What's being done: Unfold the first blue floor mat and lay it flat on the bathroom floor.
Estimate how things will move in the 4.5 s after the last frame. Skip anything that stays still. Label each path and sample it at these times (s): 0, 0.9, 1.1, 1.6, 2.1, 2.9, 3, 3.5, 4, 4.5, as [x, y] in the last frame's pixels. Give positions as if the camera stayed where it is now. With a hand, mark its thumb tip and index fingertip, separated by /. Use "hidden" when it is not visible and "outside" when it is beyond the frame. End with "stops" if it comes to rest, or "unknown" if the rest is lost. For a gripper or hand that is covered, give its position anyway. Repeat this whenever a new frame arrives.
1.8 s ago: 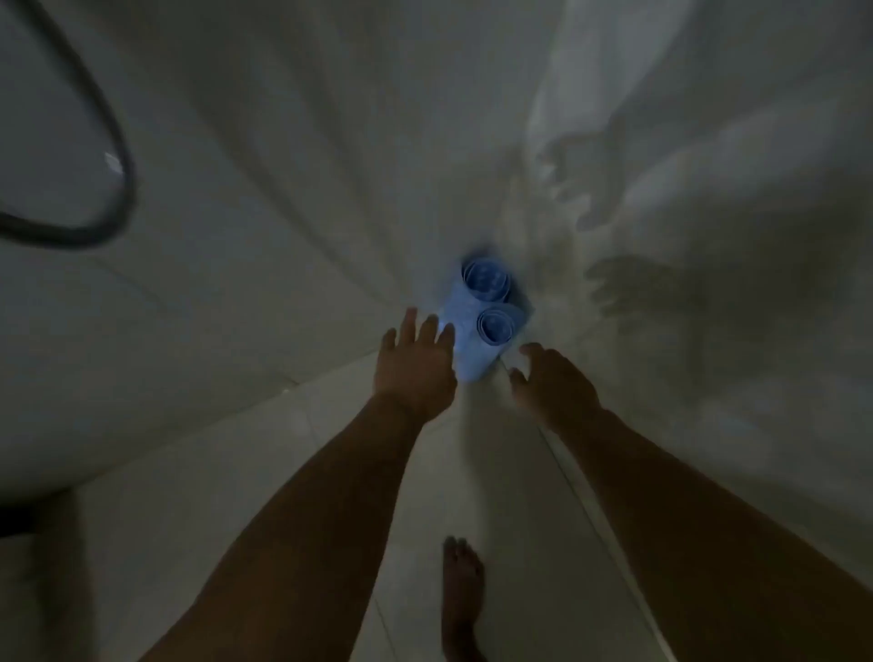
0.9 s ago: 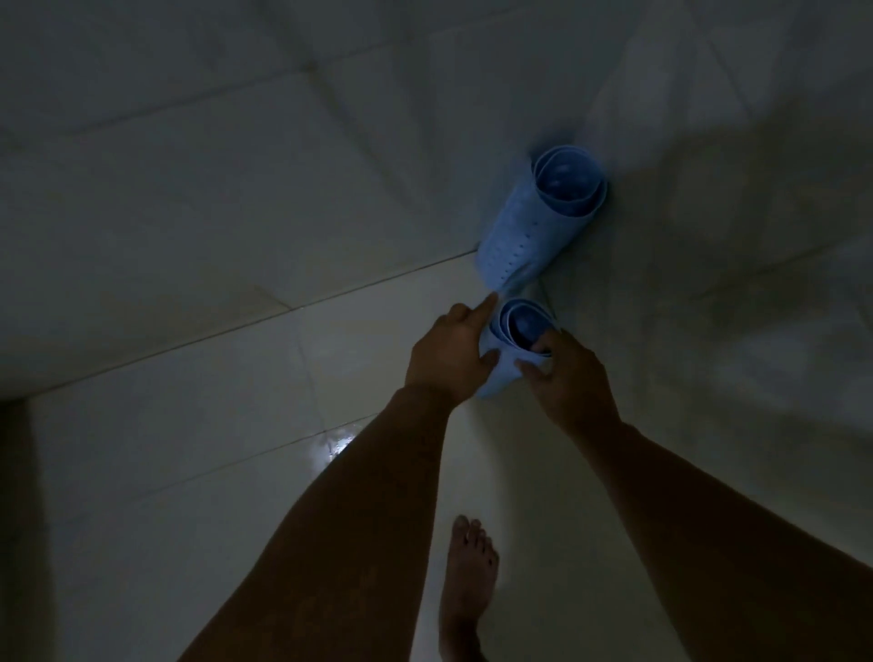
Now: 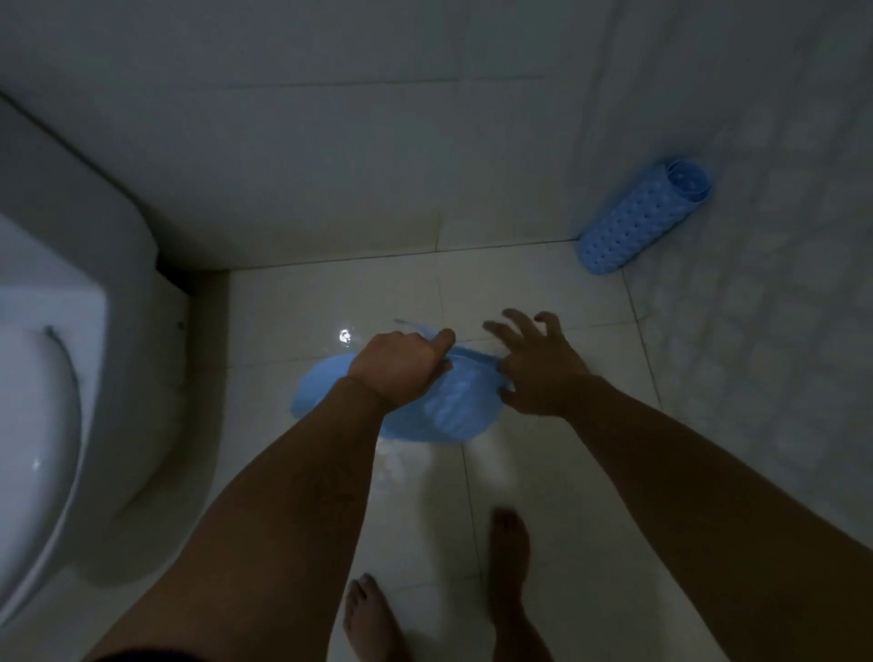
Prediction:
blue rubber bath mat: [426, 396] [443, 458] [447, 472] [441, 385] [431, 362] stops
left hand: [450, 356]/[447, 330] [398, 430]/[375, 429] [397, 428]/[369, 438] [407, 338]/[396, 322] [431, 391]/[414, 373] [414, 366]/[386, 340] [414, 360]/[387, 333] [408, 350]/[385, 325] [377, 336]/[356, 314] [376, 335]/[356, 314]
right hand: [502, 392]/[507, 370] [552, 446]/[569, 470] [551, 432]/[572, 450] [494, 343]/[507, 322] [484, 406]/[495, 390] [428, 352]/[460, 323] [429, 344]/[460, 317] [429, 341]/[461, 314] [413, 332]/[428, 306] [397, 331]/[406, 310]

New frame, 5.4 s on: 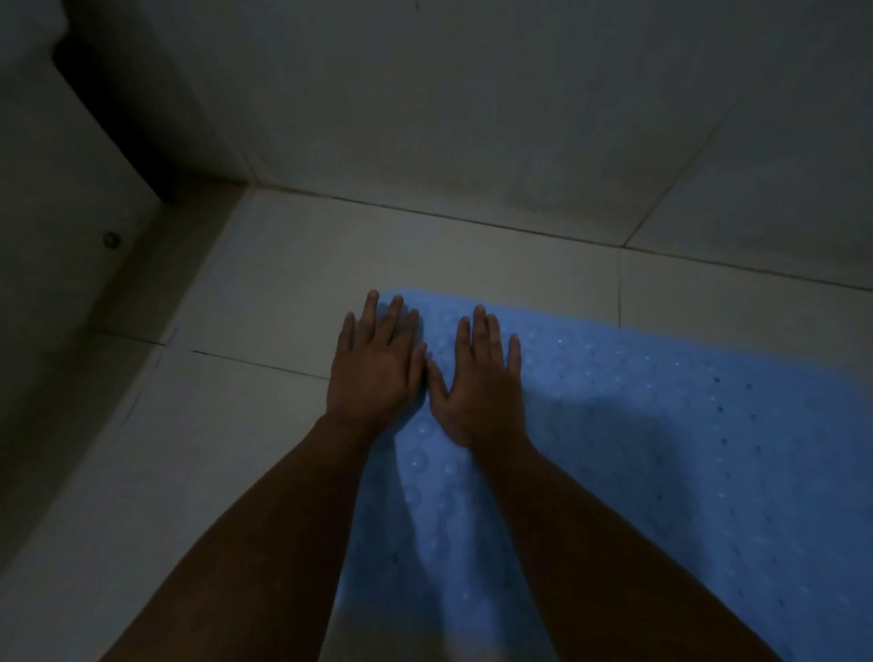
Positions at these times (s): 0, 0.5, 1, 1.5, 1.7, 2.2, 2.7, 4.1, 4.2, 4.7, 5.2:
left hand: [419, 345]/[407, 315] [428, 324]/[416, 294] [571, 385]/[542, 330] [581, 392]/[552, 333] [563, 362]/[541, 326] [545, 348]/[528, 303] [531, 337]/[508, 292] [689, 399]/[664, 361] [692, 375]/[662, 367] [667, 375]/[638, 337] [676, 371]/[647, 332]
right hand: [433, 361]/[470, 322] [461, 318]/[473, 316] [604, 352]/[603, 332] [629, 374]/[630, 351] [585, 360]/[596, 329] [553, 377]/[587, 336] [537, 382]/[583, 332] [725, 392]/[726, 365] [696, 392]/[707, 361] [674, 405]/[708, 367] [681, 407]/[700, 363]

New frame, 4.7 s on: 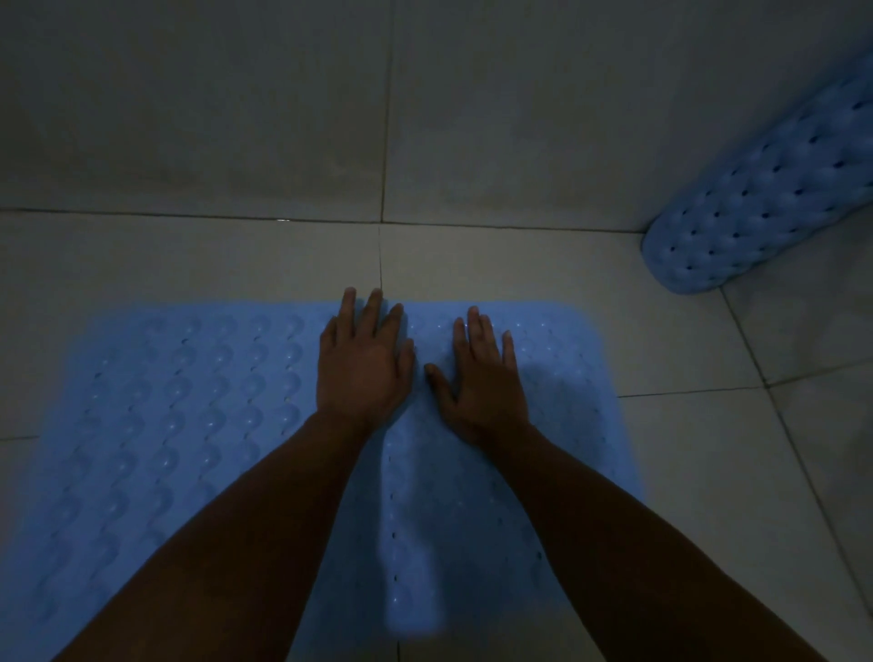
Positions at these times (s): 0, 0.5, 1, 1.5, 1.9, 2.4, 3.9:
left hand: [409, 340]/[391, 307] [417, 335]/[398, 302] [566, 381]/[533, 331] [569, 386]/[535, 333] [552, 353]/[534, 316] [516, 345]/[506, 308] [498, 376]/[487, 338]
right hand: [432, 366]/[463, 322] [437, 365]/[459, 320] [596, 312]/[586, 302] [600, 353]/[589, 344] [548, 354]/[560, 319] [539, 360]/[563, 322] [530, 400]/[560, 350]

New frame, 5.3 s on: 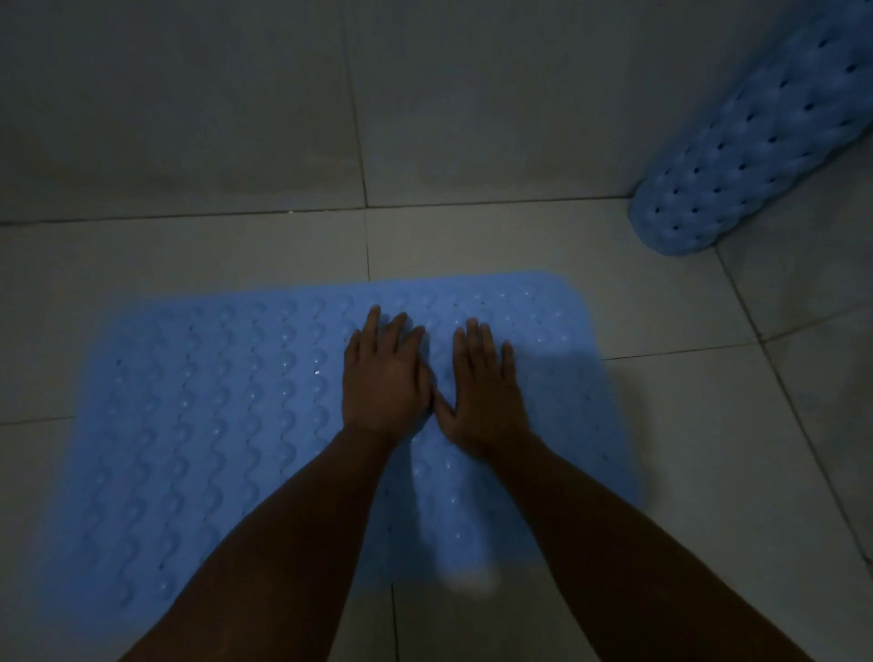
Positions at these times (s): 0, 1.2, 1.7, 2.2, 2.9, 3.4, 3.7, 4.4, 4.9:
left hand: [420, 361]/[414, 333] [471, 389]/[430, 336] [386, 350]/[387, 337] [329, 385]/[318, 348] [372, 387]/[355, 343] [391, 404]/[358, 350] [362, 378]/[349, 349] [231, 388]/[223, 355] [211, 399]/[203, 369]
right hand: [436, 389]/[465, 338] [491, 310]/[483, 306] [447, 315]/[445, 314] [348, 398]/[383, 347] [381, 326]/[390, 299] [413, 319]/[414, 283] [384, 319]/[391, 288] [260, 426]/[301, 364] [251, 407]/[299, 358]

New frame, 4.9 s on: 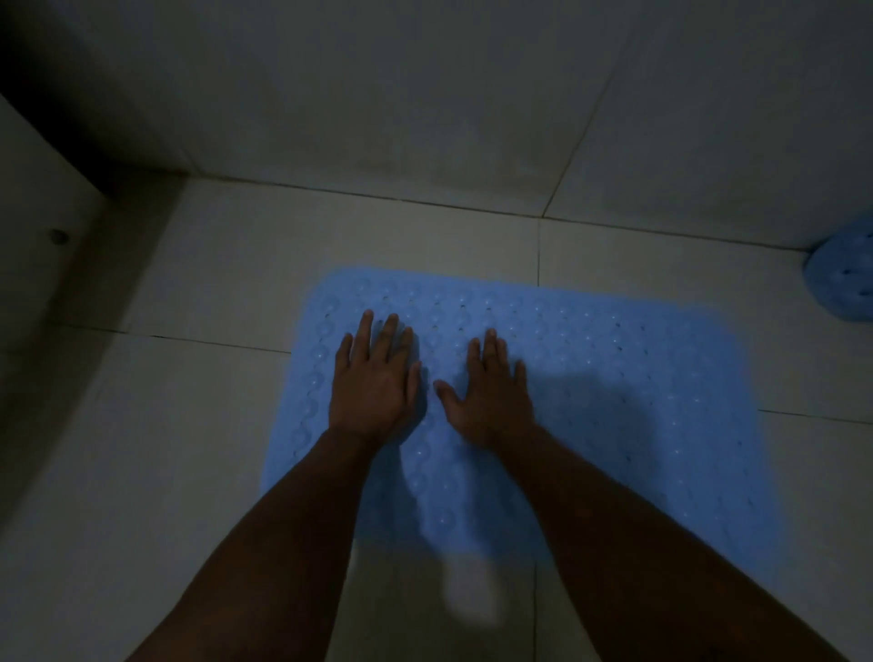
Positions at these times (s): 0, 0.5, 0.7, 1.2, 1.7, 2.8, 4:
left hand: [413, 362]/[399, 334] [490, 404]/[461, 345] [488, 399]/[462, 345] [479, 396]/[465, 340] [355, 370]/[348, 335] [404, 376]/[379, 327] [254, 376]/[246, 339]
right hand: [439, 376]/[474, 341] [503, 336]/[497, 325] [505, 343]/[494, 330] [488, 317]/[476, 308] [376, 367]/[400, 328] [412, 327]/[413, 307] [279, 389]/[319, 332]

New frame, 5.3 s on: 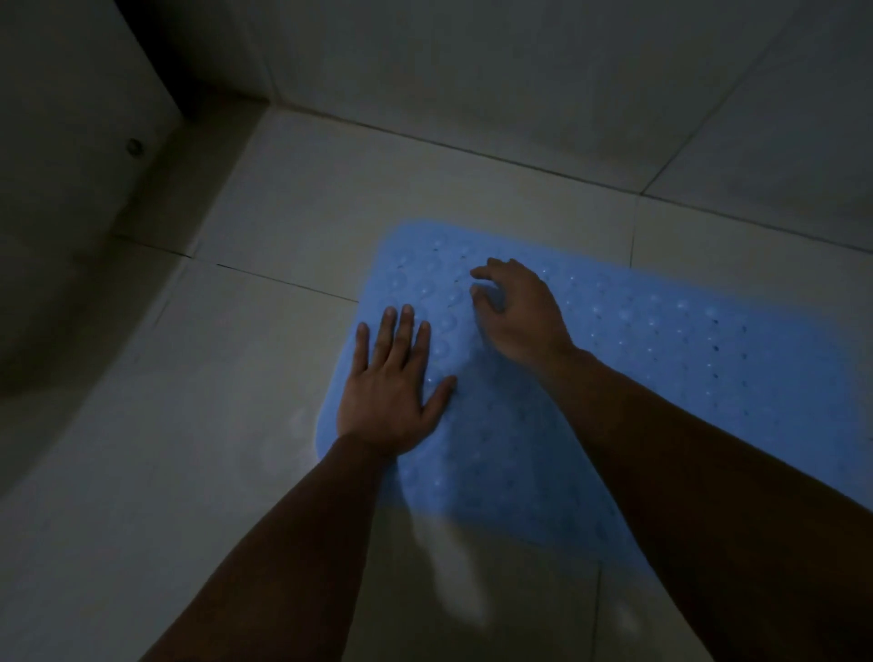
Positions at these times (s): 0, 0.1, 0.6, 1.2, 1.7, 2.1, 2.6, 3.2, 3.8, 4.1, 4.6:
left hand: [449, 379]/[420, 324] [450, 379]/[419, 324] [432, 345]/[418, 339] [407, 342]/[399, 317] [392, 331]/[389, 301] [557, 409]/[554, 360] [571, 423]/[550, 362] [553, 375]/[538, 334] [523, 366]/[507, 327] [576, 390]/[554, 350] [703, 468]/[672, 396]
right hand: [476, 293]/[474, 277] [484, 288]/[480, 272] [473, 346]/[471, 327] [410, 399]/[454, 341] [439, 363]/[446, 338] [592, 325]/[580, 308] [606, 356]/[599, 340] [548, 428]/[586, 381] [531, 441]/[580, 381] [658, 372]/[648, 364] [758, 407]/[741, 392]

